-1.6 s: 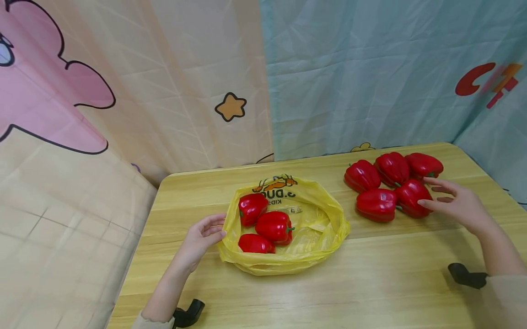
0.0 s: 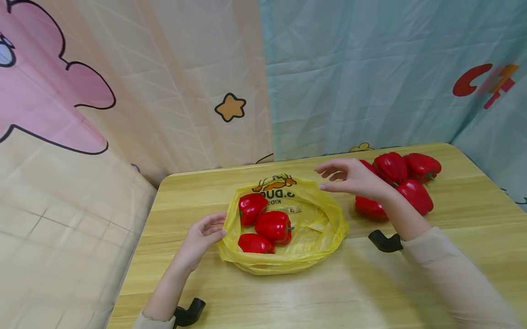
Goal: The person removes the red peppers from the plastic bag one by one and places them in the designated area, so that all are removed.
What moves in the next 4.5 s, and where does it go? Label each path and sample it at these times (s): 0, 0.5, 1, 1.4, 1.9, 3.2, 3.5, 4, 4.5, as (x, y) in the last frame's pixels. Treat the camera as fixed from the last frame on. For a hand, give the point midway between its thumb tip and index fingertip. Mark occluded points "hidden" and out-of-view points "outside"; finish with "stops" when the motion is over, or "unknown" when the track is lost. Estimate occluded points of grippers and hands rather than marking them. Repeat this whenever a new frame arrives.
red bell pepper: (273, 227) (273, 227) (273, 227) (273, 227) (273, 227) (274, 227) (274, 226) (275, 222) (275, 216)
right hand: (318, 180) (289, 192) (275, 202) (271, 210) (270, 220) (270, 225) (271, 224) (272, 220) (273, 213)

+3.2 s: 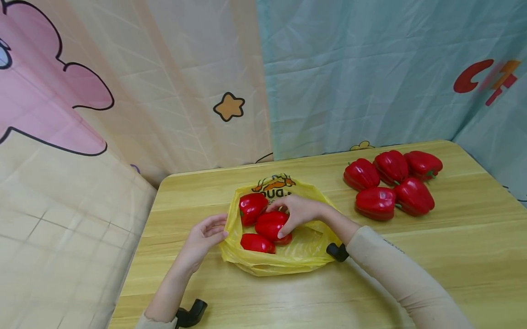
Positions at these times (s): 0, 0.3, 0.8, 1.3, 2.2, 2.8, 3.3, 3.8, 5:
red bell pepper: (273, 227) (274, 225) (275, 222) (274, 216) (283, 201) (296, 196) (311, 189) (330, 184) (377, 174)
right hand: (270, 225) (271, 224) (272, 220) (273, 213) (285, 199) (298, 192) (316, 186) (336, 180) (383, 172)

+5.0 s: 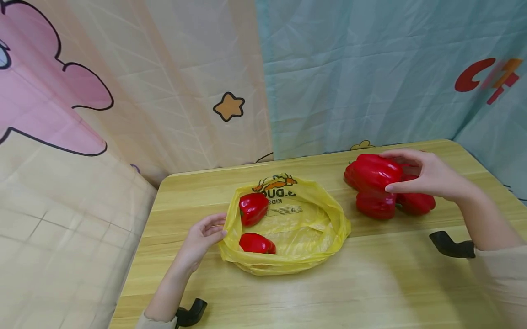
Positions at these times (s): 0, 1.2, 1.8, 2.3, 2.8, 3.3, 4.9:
red bell pepper: (378, 174) (428, 172) (441, 179) (452, 183) (455, 188) (453, 195) (450, 192)
right hand: (384, 171) (437, 170) (449, 173) (464, 175) (464, 179) (460, 185) (469, 176)

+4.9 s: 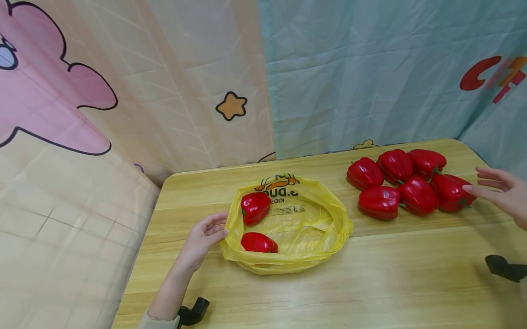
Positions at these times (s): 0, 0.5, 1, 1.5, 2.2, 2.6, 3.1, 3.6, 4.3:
right hand: (474, 176) (439, 166) (381, 179) (332, 188) (276, 205) (259, 219) (254, 226) (254, 237) (252, 244)

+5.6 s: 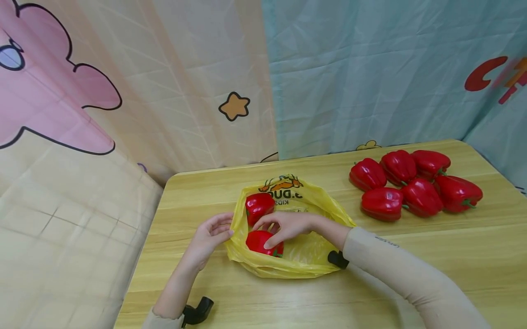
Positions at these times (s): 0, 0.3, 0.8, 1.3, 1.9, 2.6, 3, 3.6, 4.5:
red bell pepper: (264, 244) (265, 242) (268, 238) (270, 230) (271, 221) (280, 213) (290, 210) (310, 211) (348, 218)
right hand: (257, 241) (260, 238) (264, 231) (267, 222) (270, 212) (281, 205) (291, 201) (313, 202) (356, 209)

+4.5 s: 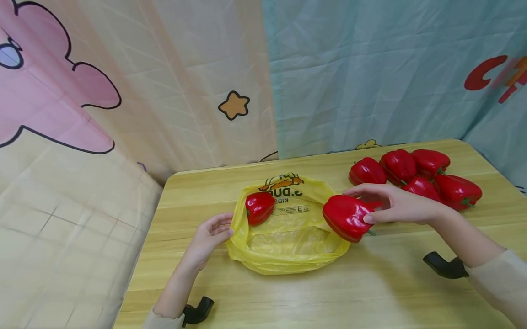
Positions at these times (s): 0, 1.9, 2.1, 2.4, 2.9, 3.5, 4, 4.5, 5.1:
red bell pepper: (348, 218) (396, 239) stops
right hand: (356, 208) (405, 228) (404, 230) (405, 230) (406, 230) (413, 225) (411, 210) (390, 198) (352, 189)

